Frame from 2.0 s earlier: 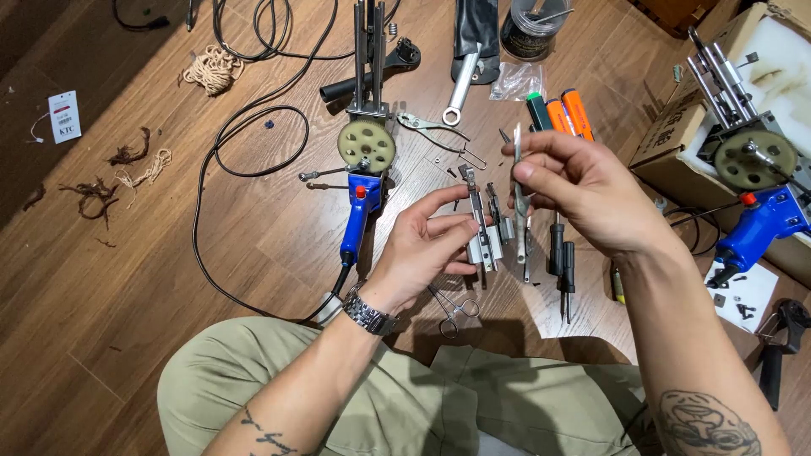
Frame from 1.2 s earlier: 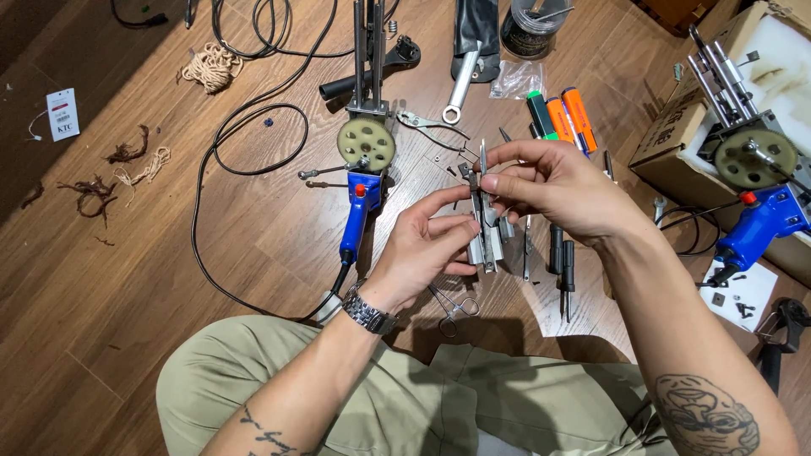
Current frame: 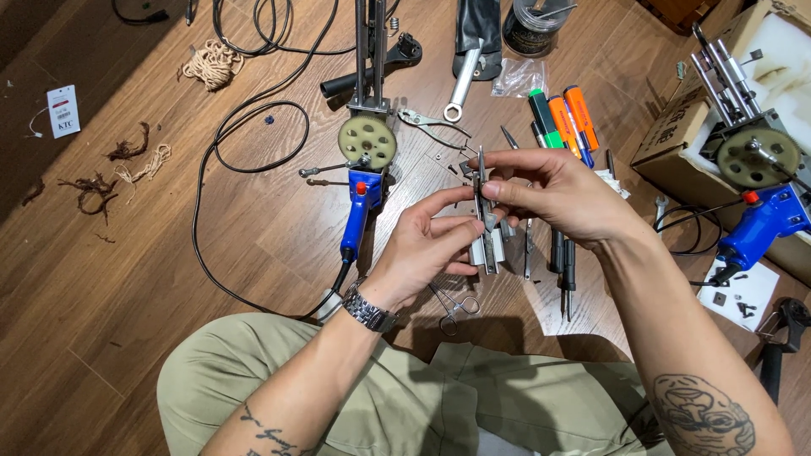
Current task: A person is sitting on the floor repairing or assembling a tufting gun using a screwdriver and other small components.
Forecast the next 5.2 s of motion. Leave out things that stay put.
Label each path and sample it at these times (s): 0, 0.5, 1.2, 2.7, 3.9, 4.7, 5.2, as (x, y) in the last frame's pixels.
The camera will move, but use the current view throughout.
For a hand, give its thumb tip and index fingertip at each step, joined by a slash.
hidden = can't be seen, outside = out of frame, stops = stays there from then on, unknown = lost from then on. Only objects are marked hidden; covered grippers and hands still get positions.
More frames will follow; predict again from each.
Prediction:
metal slider block with long bar: (484, 244) (485, 247) (486, 249) (486, 248) (483, 246) (472, 243) (465, 240)
long steel scissor blade: (484, 205) (484, 207) (482, 207) (481, 208) (477, 209) (466, 210) (460, 207)
left hand: (479, 226)/(476, 191) (487, 236)/(476, 193) (486, 239)/(475, 192) (484, 239)/(475, 193) (478, 242)/(472, 191) (463, 241)/(464, 193) (458, 237)/(457, 191)
right hand: (487, 190)/(476, 163) (488, 191)/(477, 164) (488, 185)/(477, 155) (485, 190)/(473, 158) (482, 191)/(469, 156) (470, 197)/(461, 163) (521, 195)/(522, 184)

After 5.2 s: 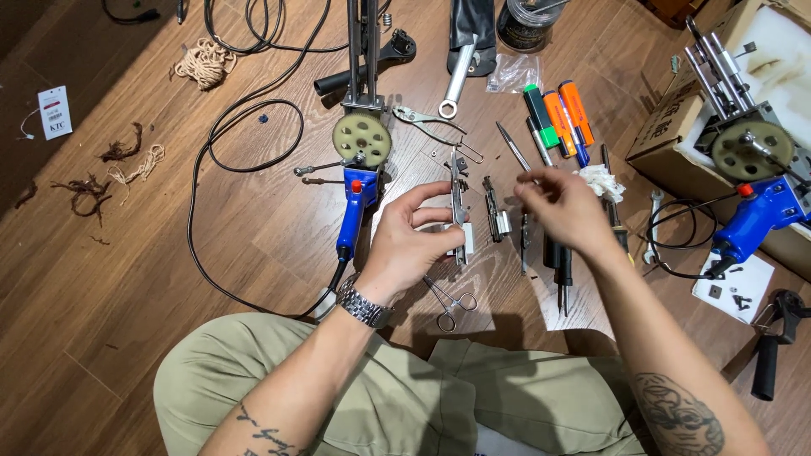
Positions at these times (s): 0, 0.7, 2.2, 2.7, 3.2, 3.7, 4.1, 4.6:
metal slider block with long bar: (461, 236) (461, 235) (444, 221) (444, 221) (448, 224) (462, 236) stops
long steel scissor blade: (456, 203) (456, 202) (439, 188) (438, 188) (442, 190) (460, 204) (465, 208) (465, 209)
left hand: (454, 233)/(452, 187) (454, 232)/(451, 187) (435, 219)/(428, 171) (433, 217)/(424, 170) (438, 221)/(434, 170) (454, 235)/(454, 177) (463, 240)/(460, 178) (464, 241)/(459, 181)
right hand: (517, 190)/(518, 179) (510, 216)/(505, 205) (514, 218)/(512, 211) (514, 217)/(513, 210) (514, 213)/(522, 207) (490, 180)/(481, 170) (471, 203)/(465, 182) (474, 215)/(462, 189)

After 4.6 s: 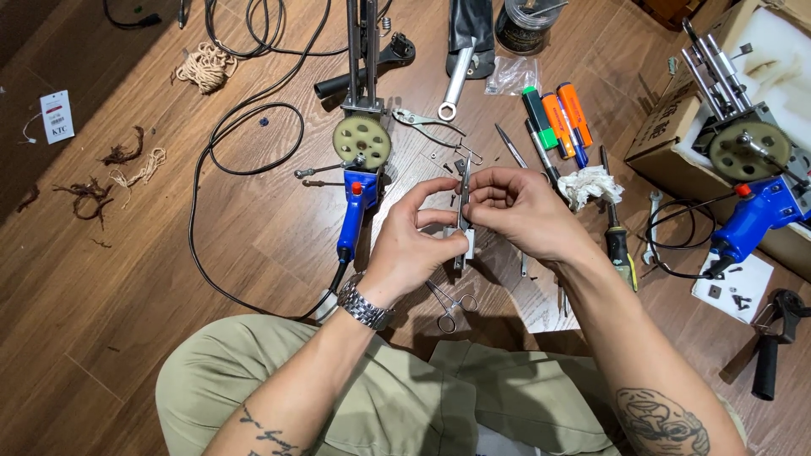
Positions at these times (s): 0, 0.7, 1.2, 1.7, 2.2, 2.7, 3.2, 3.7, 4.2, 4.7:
metal slider block with long bar: (463, 241) (462, 243) (461, 245) (462, 241) (458, 231) (455, 223) (450, 221) (448, 218) (442, 208) (438, 207)
long steel scissor blade: (464, 210) (462, 213) (461, 213) (462, 206) (455, 195) (448, 188) (443, 186) (443, 185) (432, 176) (427, 171)
left hand: (462, 243)/(457, 183) (460, 234)/(458, 188) (460, 233)/(452, 188) (459, 232)/(451, 183) (454, 214)/(438, 169) (450, 208)/(425, 163) (445, 205)/(419, 158) (445, 203)/(419, 158) (436, 194)/(422, 165) (429, 190)/(407, 152)
right hand: (472, 216)/(460, 191) (470, 218)/(460, 190) (468, 219)/(462, 189) (502, 221)/(489, 224) (528, 234)/(517, 256) (514, 251)/(511, 247) (536, 238)/(535, 234) (547, 231)/(545, 228) (543, 232)/(541, 230) (537, 233)/(535, 232)

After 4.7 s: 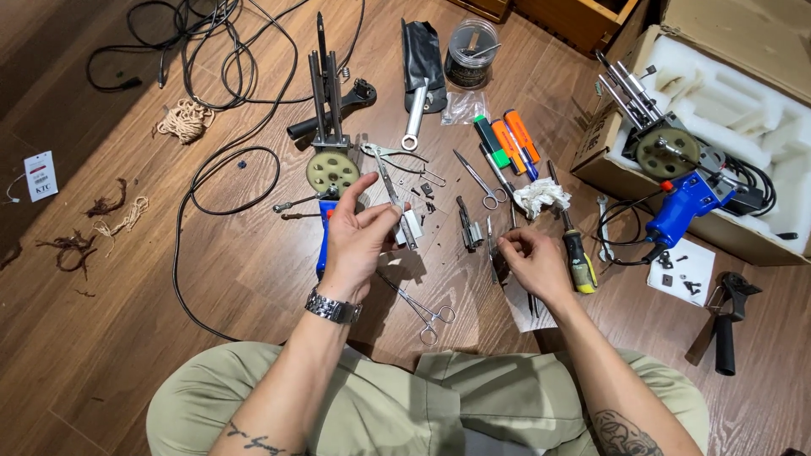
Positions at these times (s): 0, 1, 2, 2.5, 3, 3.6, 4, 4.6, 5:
metal slider block with long bar: (405, 225) (394, 216) (412, 234) (404, 255) (374, 218) (370, 202) (378, 201) (373, 196) (376, 190)
long steel scissor blade: (392, 194) (379, 184) (401, 199) (392, 215) (350, 177) (357, 176) (365, 171) (353, 166) (352, 158)
tiny black screw: hidden hidden hidden hidden hidden hidden (432, 211) (409, 215) (388, 214)
left hand: (395, 210)/(373, 179) (381, 200)/(385, 177) (397, 228)/(405, 187) (386, 249)/(394, 203) (349, 197)/(347, 161) (361, 190)/(352, 165) (369, 188)/(361, 163) (362, 180)/(348, 158) (361, 174)/(345, 149)
right hand: (500, 242)/(499, 242) (498, 243)/(498, 243) (497, 242)/(495, 240) (497, 243)/(495, 241) (495, 240)/(495, 238) (444, 204)/(442, 198) (437, 215)/(437, 212) (408, 216)/(404, 212) (393, 220)/(391, 217)

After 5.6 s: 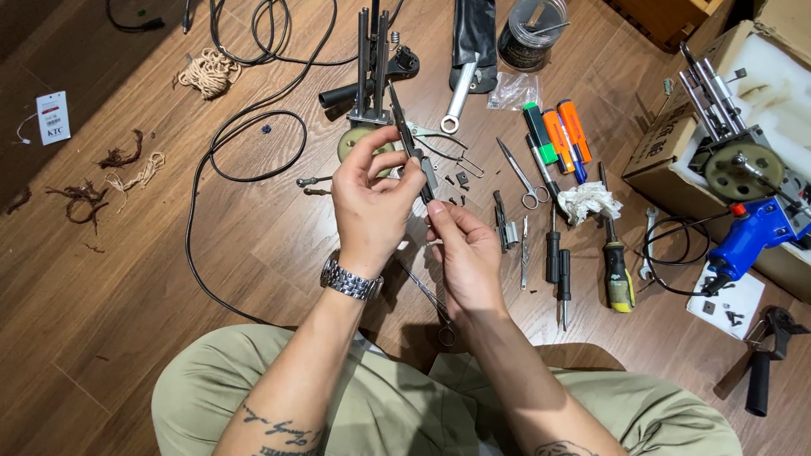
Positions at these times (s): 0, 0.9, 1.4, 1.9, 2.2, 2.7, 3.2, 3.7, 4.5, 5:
metal slider block with long bar: (424, 177) (419, 183) (419, 184) (423, 186) (422, 185) (428, 190) (428, 192) (431, 194) (449, 212) (450, 215)
long steel scissor blade: (407, 139) (397, 146) (397, 148) (401, 149) (401, 148) (408, 153) (409, 156) (413, 156) (441, 171) (443, 176)
thin black-handled screwdriver: (553, 250) (553, 250) (553, 250) (550, 252) (541, 253) (541, 255) (570, 268) (567, 271) (557, 284) (557, 284)
black-handled socket screwdriver: (564, 279) (564, 279) (564, 279) (564, 279) (564, 279) (564, 279) (564, 279) (538, 284) (505, 185) (485, 180)
tiny black screw: (430, 203) (449, 200) (467, 241) hidden hidden hidden hidden hidden hidden hidden
left hand: (413, 168)/(399, 133) (407, 163)/(394, 146) (409, 163)/(395, 146) (411, 164)/(397, 146) (413, 164)/(398, 146) (420, 170)/(405, 149) (420, 173)/(407, 151) (420, 172)/(407, 152) (444, 195)/(439, 164) (447, 196)/(442, 170)
right hand: (433, 206)/(428, 209) (457, 203)/(443, 213) (461, 255)/(462, 255) (546, 246)/(562, 249) (540, 242)/(546, 243) (539, 244)/(538, 246) (564, 267)/(574, 272) (540, 266)/(553, 253) (544, 155)/(577, 130) (507, 154)/(542, 124)

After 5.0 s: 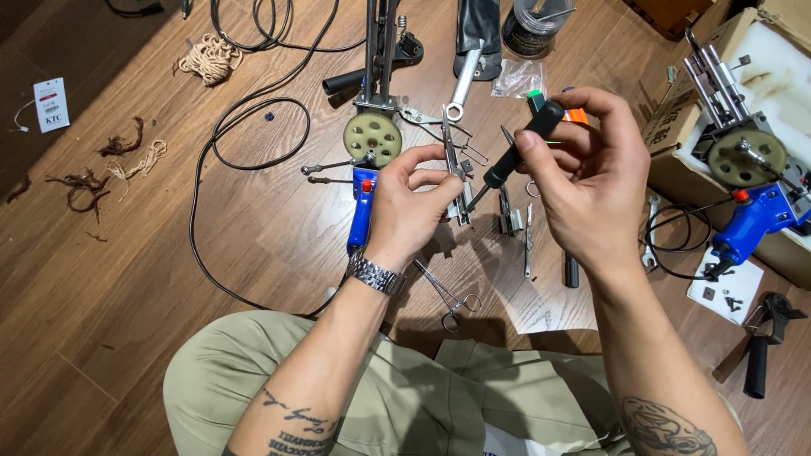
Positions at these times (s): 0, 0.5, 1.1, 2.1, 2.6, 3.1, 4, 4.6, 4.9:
black-handled socket screwdriver: (520, 148) (495, 145) (505, 143) (493, 144) (492, 230) (493, 229) (513, 245) (487, 249) (488, 251)
right hand: (521, 136)/(557, 105) (498, 122)/(533, 97) (507, 120)/(546, 96) (496, 120)/(528, 98) (467, 247)/(461, 216) (469, 237)/(460, 222) (482, 231)/(486, 218) (469, 234)/(464, 223) (478, 233)/(468, 223)

